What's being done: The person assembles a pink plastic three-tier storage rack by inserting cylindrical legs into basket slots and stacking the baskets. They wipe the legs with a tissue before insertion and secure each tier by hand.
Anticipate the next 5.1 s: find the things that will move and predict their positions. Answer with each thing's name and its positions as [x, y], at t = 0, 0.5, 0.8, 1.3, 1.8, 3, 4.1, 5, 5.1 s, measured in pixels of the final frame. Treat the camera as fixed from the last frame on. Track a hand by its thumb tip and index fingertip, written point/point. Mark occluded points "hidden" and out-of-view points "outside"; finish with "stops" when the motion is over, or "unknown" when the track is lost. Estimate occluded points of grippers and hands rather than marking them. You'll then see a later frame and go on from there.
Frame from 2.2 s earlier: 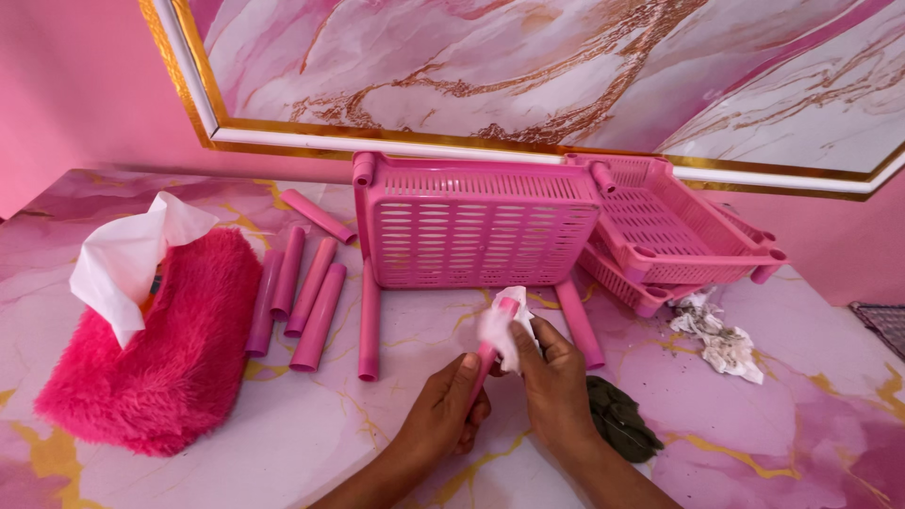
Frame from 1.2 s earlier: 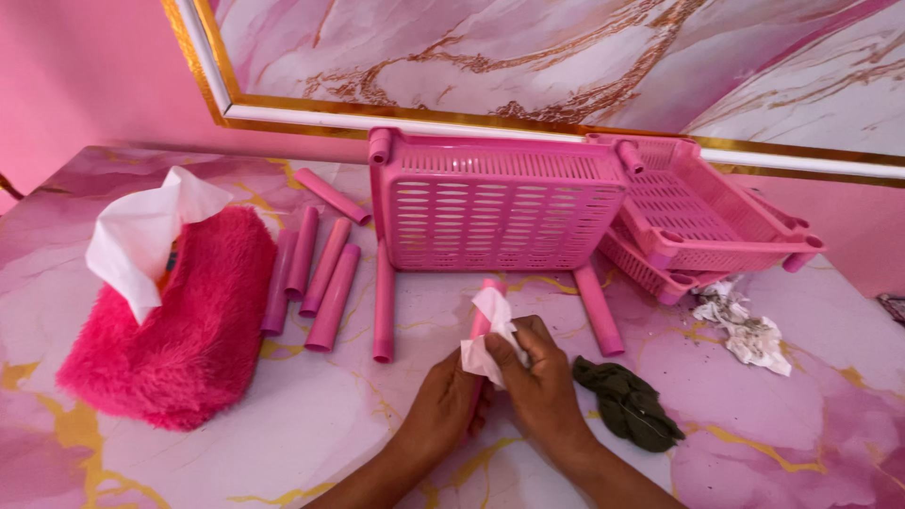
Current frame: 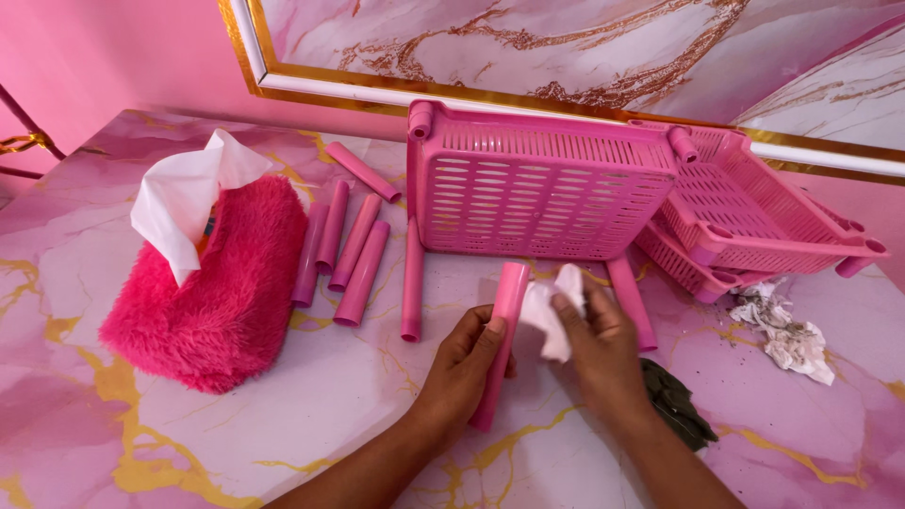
pink plastic tube leg: [499, 346] [473, 304] [482, 321] [516, 364] [513, 353] [744, 233] [753, 214] [762, 222] [752, 221]
crumpled white tissue: [553, 311] [493, 371] [528, 329] [511, 303] [547, 345] [512, 360] stops
pink slotted basket with legs: [540, 187] [540, 187] [540, 187] [540, 187] [540, 187] [524, 191] [501, 206] [514, 221] [523, 215]
left hand: [500, 321]/[517, 323] [466, 301]/[483, 298] [464, 297]/[487, 296] [520, 341]/[529, 307] [517, 328]/[520, 300] [653, 203]/[660, 119] [655, 208]/[688, 129] [682, 226]/[737, 141] [679, 223]/[738, 137]
right hand: [558, 304]/[548, 289] [488, 361]/[483, 350] [540, 317]/[522, 319] [534, 316]/[519, 296] [556, 311]/[538, 323] [709, 261]/[734, 220] [725, 257]/[743, 216] [734, 260]/[755, 224] [730, 260]/[748, 220]

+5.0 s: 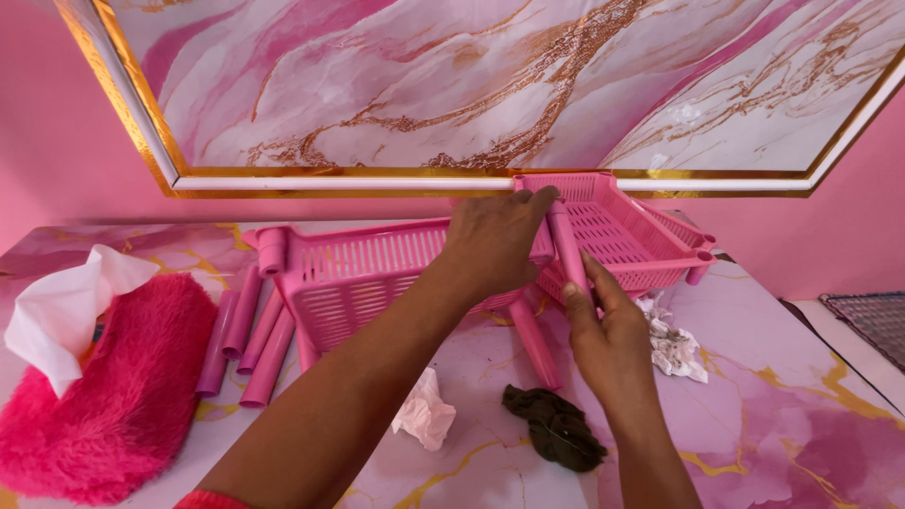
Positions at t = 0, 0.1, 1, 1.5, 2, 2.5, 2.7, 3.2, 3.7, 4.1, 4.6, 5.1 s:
pink plastic tube leg: [570, 257] [571, 256] [539, 257] stops
crumpled white tissue: [426, 411] [426, 411] [426, 411] [426, 411] [406, 414] [415, 348] [422, 346] [432, 342] [453, 371] [419, 406] [414, 412] [419, 405]
pink slotted basket with legs: [403, 280] [411, 274] [402, 259] stops
pink plastic tube leg: [270, 356] [270, 356] [270, 356] [273, 336] [313, 367] [395, 410] [392, 412] [394, 416] [360, 378] [254, 362] [260, 400] [260, 400]
left hand: [530, 266]/[552, 193] [529, 263]/[552, 189] [253, 344]/[249, 328] [272, 364]/[259, 351] [300, 376]/[319, 354] [370, 380]/[419, 395] [367, 382]/[421, 393] [382, 398]/[418, 397] [348, 373]/[383, 354] [259, 371]/[257, 359] [247, 332]/[247, 331] [248, 365]/[242, 349]
right hand: [571, 289]/[587, 255] [574, 288]/[587, 252] [521, 301]/[531, 271] [432, 378]/[427, 348] [399, 449]/[388, 430] [414, 372]/[409, 359] [415, 376]/[408, 359] [440, 354]/[438, 337] [444, 359]/[434, 357] [405, 399]/[400, 394] [399, 406]/[392, 401] [403, 402]/[396, 394]

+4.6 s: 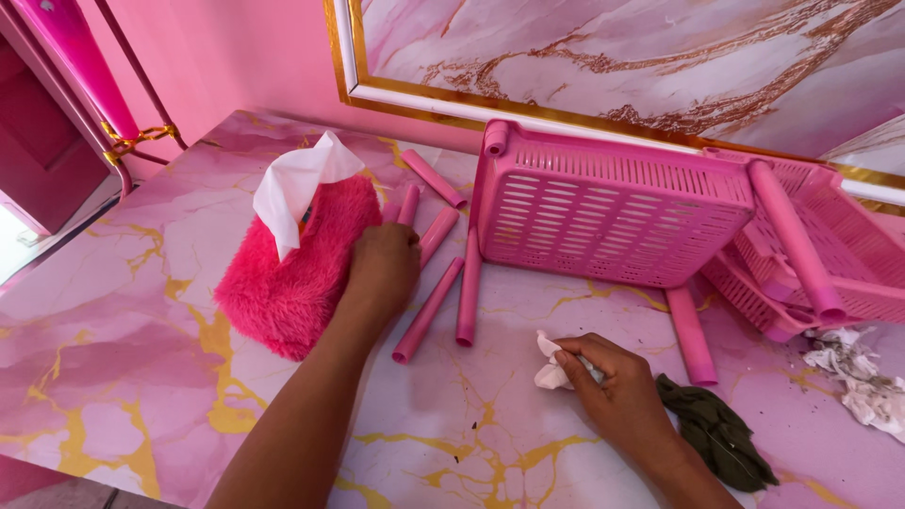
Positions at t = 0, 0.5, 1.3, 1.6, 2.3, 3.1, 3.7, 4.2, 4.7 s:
crumpled white tissue: [556, 365] [564, 361] [653, 317] [652, 324] [604, 337] [588, 339] [585, 373] [546, 374] [552, 370]
pink plastic tube leg: [434, 238] [440, 239] [622, 350] [623, 360] [596, 338] [547, 290] [550, 298] [436, 285] [490, 286]
left hand: [418, 245]/[416, 244] [420, 275]/[414, 260] [593, 369]/[608, 356] [595, 380]/[607, 377] [581, 352]/[590, 343] [525, 296]/[547, 298] [540, 304]/[545, 290] [442, 275]/[431, 260] [481, 295]/[487, 270]
right hand: [560, 356]/[549, 348] [563, 353]/[553, 343] [649, 303]/[629, 289] [641, 313]/[623, 301] [602, 328]/[577, 330] [578, 342]/[565, 327] [559, 365]/[552, 359] [538, 375]/[528, 356] [552, 376]/[535, 358]

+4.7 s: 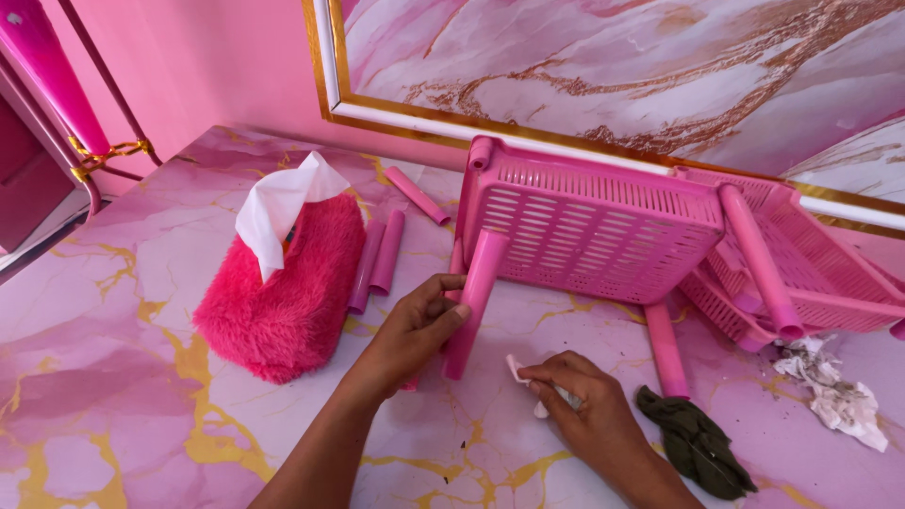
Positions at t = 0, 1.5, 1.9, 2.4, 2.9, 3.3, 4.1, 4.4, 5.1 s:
pink plastic tube leg: [761, 263] [761, 263] [716, 184] [719, 172] [704, 172] [707, 187] [716, 168] [803, 158] [803, 158]
crumpled white tissue: [537, 387] [566, 406] [566, 406] [566, 406] [566, 406] [566, 406] [566, 406] [618, 400] [661, 422]
pink slotted basket with legs: [588, 226] [600, 221] [557, 208] [569, 218] [546, 216] [539, 223] [554, 211] [611, 201] [611, 201]
pink plastic tube leg: [475, 304] [566, 333] [570, 330] [570, 310] [547, 294] [528, 273] [536, 247] [486, 190] [486, 190]
pink slotted basket tray: [806, 259] [806, 259] [806, 259] [806, 259] [806, 259] [806, 259] [806, 259] [806, 259] [824, 248]
left hand: [466, 311]/[472, 285] [503, 214]/[478, 134] [507, 228]/[460, 167] [540, 272]/[485, 191] [538, 277]/[489, 189] [528, 272]/[488, 192] [516, 263]/[445, 168] [500, 264]/[436, 177] [505, 264]/[433, 172]
right hand: [537, 391]/[520, 373] [552, 368]/[553, 347] [555, 360]/[558, 338] [572, 349]/[587, 291] [560, 331]/[574, 268] [543, 301]/[556, 245] [615, 325]/[601, 310] [602, 415]/[591, 383] [749, 317]/[779, 268]

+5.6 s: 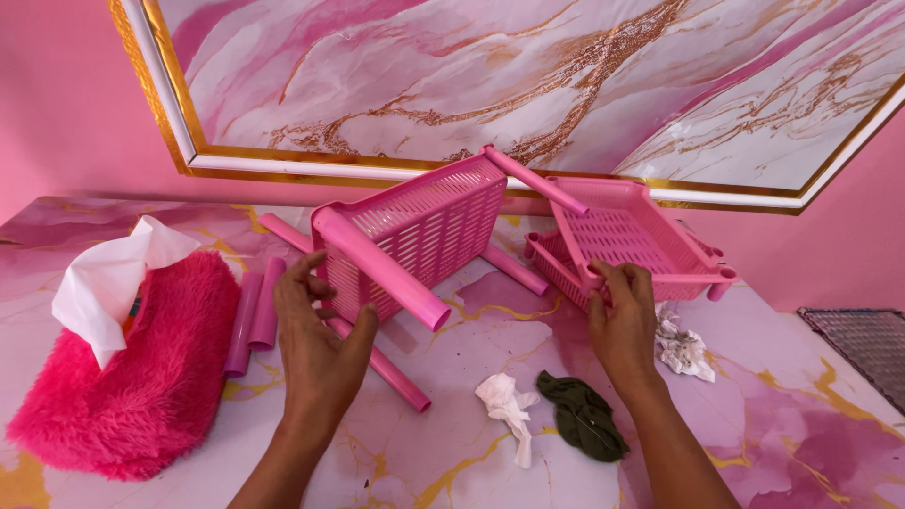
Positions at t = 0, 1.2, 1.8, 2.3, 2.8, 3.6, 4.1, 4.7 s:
crumpled white tissue: [508, 410] [508, 410] [519, 436] [507, 392] [535, 357] [539, 353] stops
pink slotted basket tray: [632, 240] [557, 309] [495, 320] [460, 310] [455, 322] [454, 313] [442, 323] [434, 314]
left hand: [371, 312]/[320, 255] [388, 295]/[371, 265] [525, 400]/[529, 372] [410, 364]/[413, 354] [423, 384]/[378, 389] [422, 385]/[378, 387] [435, 389]/[398, 379] [403, 362]/[413, 353]
right hand: [594, 294]/[595, 261] [494, 399]/[483, 363] [426, 457]/[418, 428] [518, 409]/[500, 389] [512, 324]/[511, 313] [494, 355]/[495, 345] [521, 337]/[522, 309] [438, 395]/[443, 319]

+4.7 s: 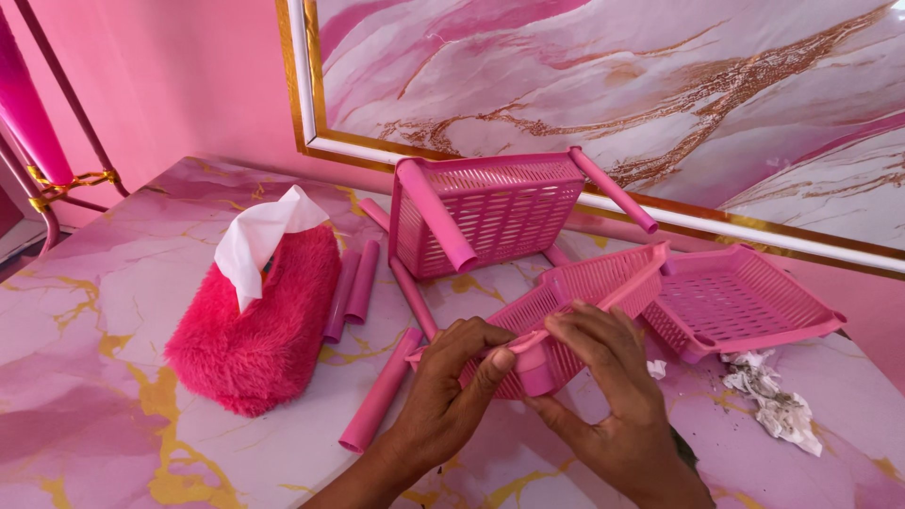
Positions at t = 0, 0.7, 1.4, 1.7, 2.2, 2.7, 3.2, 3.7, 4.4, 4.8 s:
pink plastic tube leg: [614, 191] [614, 191] [614, 191] [614, 191] [614, 191] [645, 205] [667, 241] [614, 227] hidden hidden
pink slotted basket with legs: [488, 211] [488, 211] [488, 211] [488, 211] [488, 211] [514, 194] [544, 209] [514, 200] [585, 205] [575, 195]
pink plastic tube leg: [437, 216] [437, 216] [437, 216] [437, 216] [437, 216] [461, 206] [517, 300] [515, 327] [601, 337] [603, 348]
pink slotted basket tray: [566, 314] [574, 308] [562, 313] [578, 310] [570, 330] [581, 332] [560, 345] [541, 329] [526, 331] [512, 334]
left hand: [513, 356]/[517, 350] [499, 344]/[511, 345] [548, 434]/[541, 393] [558, 455]/[557, 421] [392, 221]/[396, 229] [472, 179]/[480, 195] [535, 304]/[543, 271] [532, 340]/[535, 308] [528, 348]/[528, 324] [410, 309]/[406, 306]
right hand: [534, 397]/[556, 323] [519, 386]/[544, 315] [550, 427]/[587, 388] [547, 434]/[599, 415] [543, 437]/[584, 416] [539, 431]/[586, 409] [507, 429]/[545, 398] [496, 432]/[526, 372] [561, 368]/[573, 343] [572, 369]/[586, 342]

